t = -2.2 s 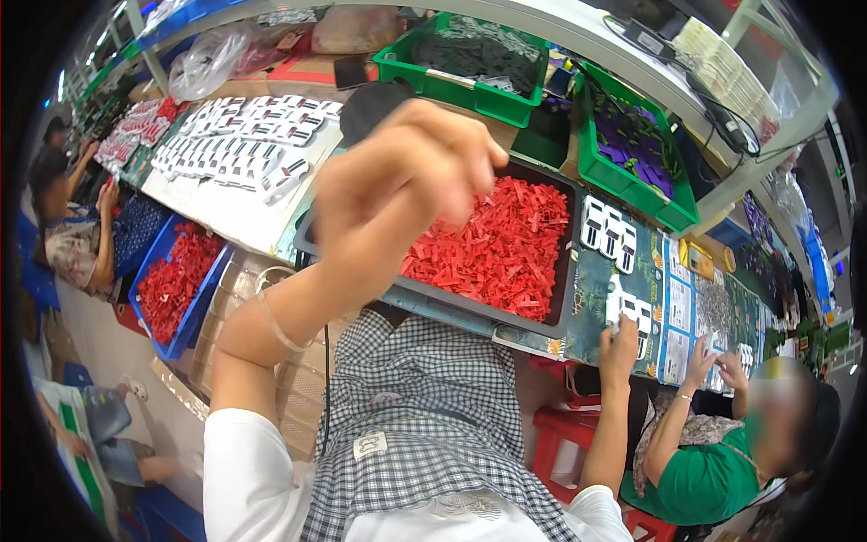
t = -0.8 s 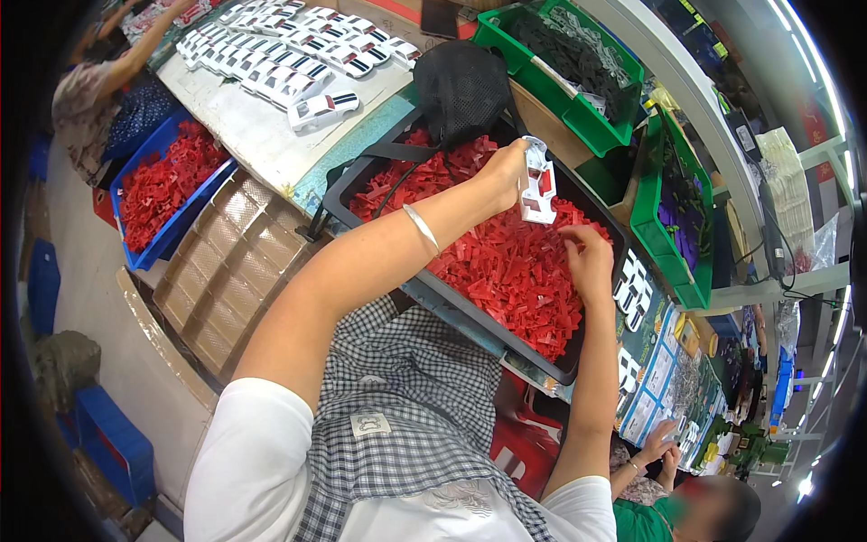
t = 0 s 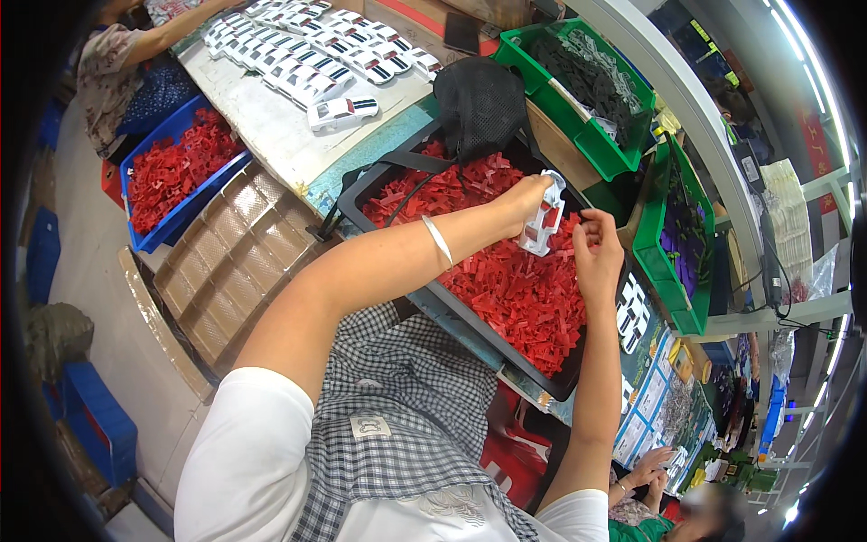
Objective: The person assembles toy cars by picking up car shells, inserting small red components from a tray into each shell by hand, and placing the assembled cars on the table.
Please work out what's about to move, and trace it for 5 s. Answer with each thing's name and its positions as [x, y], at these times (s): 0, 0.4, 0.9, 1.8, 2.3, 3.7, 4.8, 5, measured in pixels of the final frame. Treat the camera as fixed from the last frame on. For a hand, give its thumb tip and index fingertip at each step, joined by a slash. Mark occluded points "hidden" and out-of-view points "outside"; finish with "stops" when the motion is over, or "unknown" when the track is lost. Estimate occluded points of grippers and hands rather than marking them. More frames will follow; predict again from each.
white toy car shell: [543, 214] [541, 217] [540, 225] [546, 222] [552, 226] [388, 95] [334, 93] [338, 89]
white striped toy car: [343, 112] [343, 112] [343, 112] [343, 112] [343, 112] [343, 112] [311, 86] [313, 86]
left hand: [551, 180]/[561, 192] [554, 185]/[560, 200] [559, 195]/[561, 211] [563, 192]/[569, 202] [560, 210]/[565, 199] [399, 114]/[408, 92] [351, 100]/[336, 74] [340, 101]/[338, 71]
right hand: [578, 229]/[584, 218] [552, 230]/[549, 219] [548, 245]/[545, 232] [555, 224]/[565, 216] [564, 220]/[581, 200] [571, 212]/[581, 196] [585, 228]/[590, 218] [611, 275]/[617, 263]

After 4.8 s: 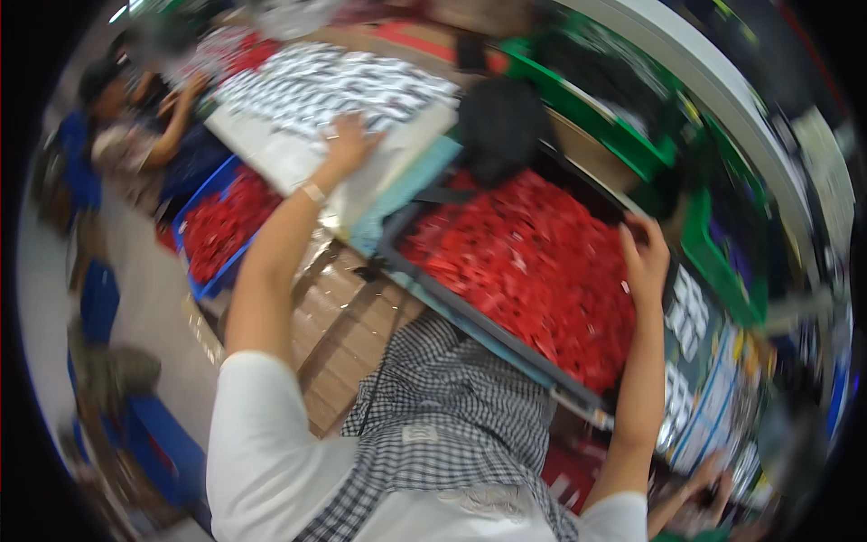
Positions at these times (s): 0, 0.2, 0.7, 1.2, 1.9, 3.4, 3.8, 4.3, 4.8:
white toy car shell: hidden hidden [671, 290] [651, 298] [592, 216] [590, 247] [591, 252] stops
left hand: [380, 137]/[362, 115] [369, 142]/[361, 113] [569, 259]/[599, 250] [631, 265]/[637, 261] [592, 189]/[610, 208] [601, 232]/[606, 237] [598, 242]/[600, 242] stops
right hand: [624, 230]/[628, 220] [657, 275]/[663, 262] [656, 307]/[674, 284] [697, 302]/[686, 289] [600, 291]/[601, 286] [602, 245]/[614, 231] [608, 241]/[620, 219] [602, 244]/[611, 230] [605, 240]/[616, 220]

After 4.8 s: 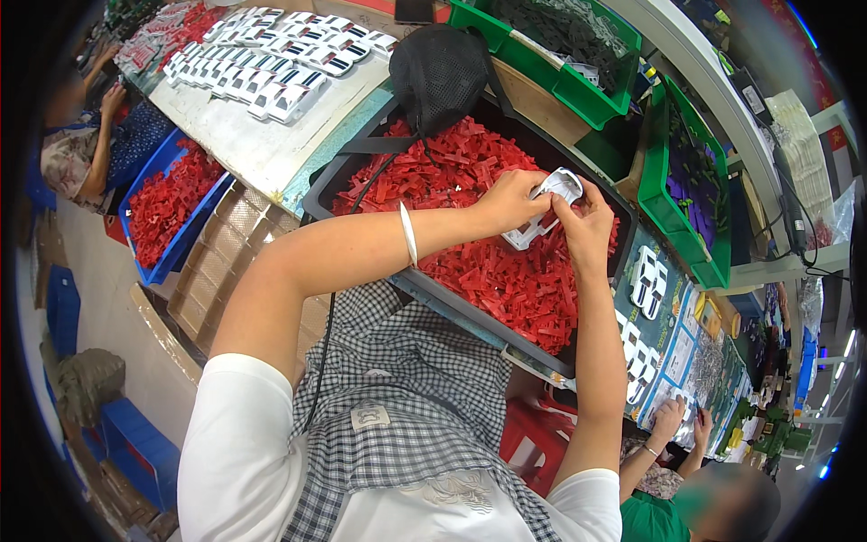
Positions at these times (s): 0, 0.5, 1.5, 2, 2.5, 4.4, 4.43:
white toy car shell: [543, 209] [540, 209] [544, 210] [541, 194] [551, 180] [305, 118] [305, 118]
left hand: [551, 198]/[548, 198] [550, 198]/[547, 195] [552, 198]/[549, 190] [541, 190]/[547, 181] [548, 170]/[549, 163] [581, 337]/[600, 352] [581, 337]/[599, 351]
right hand: [557, 195]/[569, 175] [556, 197]/[565, 178] [557, 195]/[569, 182] [551, 187]/[562, 170] [568, 186]/[580, 169] [487, 204]/[488, 188] [485, 207]/[486, 192]

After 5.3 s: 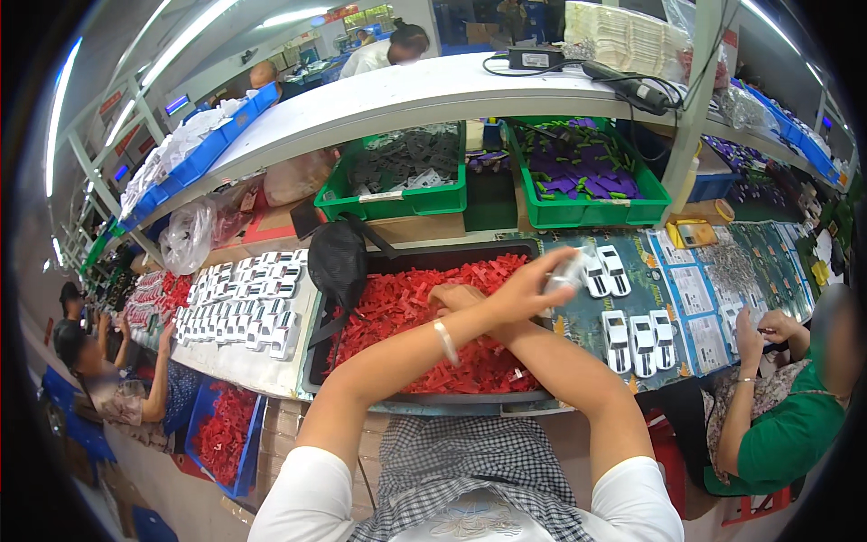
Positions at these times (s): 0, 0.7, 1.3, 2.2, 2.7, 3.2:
white toy car shell: [569, 272] [422, 280] [425, 283] [427, 289] stops
left hand: [565, 293]/[568, 254] [406, 259]/[428, 265] [414, 263]/[432, 267] [417, 265]/[436, 274] [417, 266]/[436, 271] [420, 269]/[434, 266]
right hand: [438, 312]/[434, 300] [439, 282]/[443, 272] [433, 289]/[432, 284] [437, 301]/[434, 295] [437, 284]/[436, 276] [438, 285]/[437, 278]

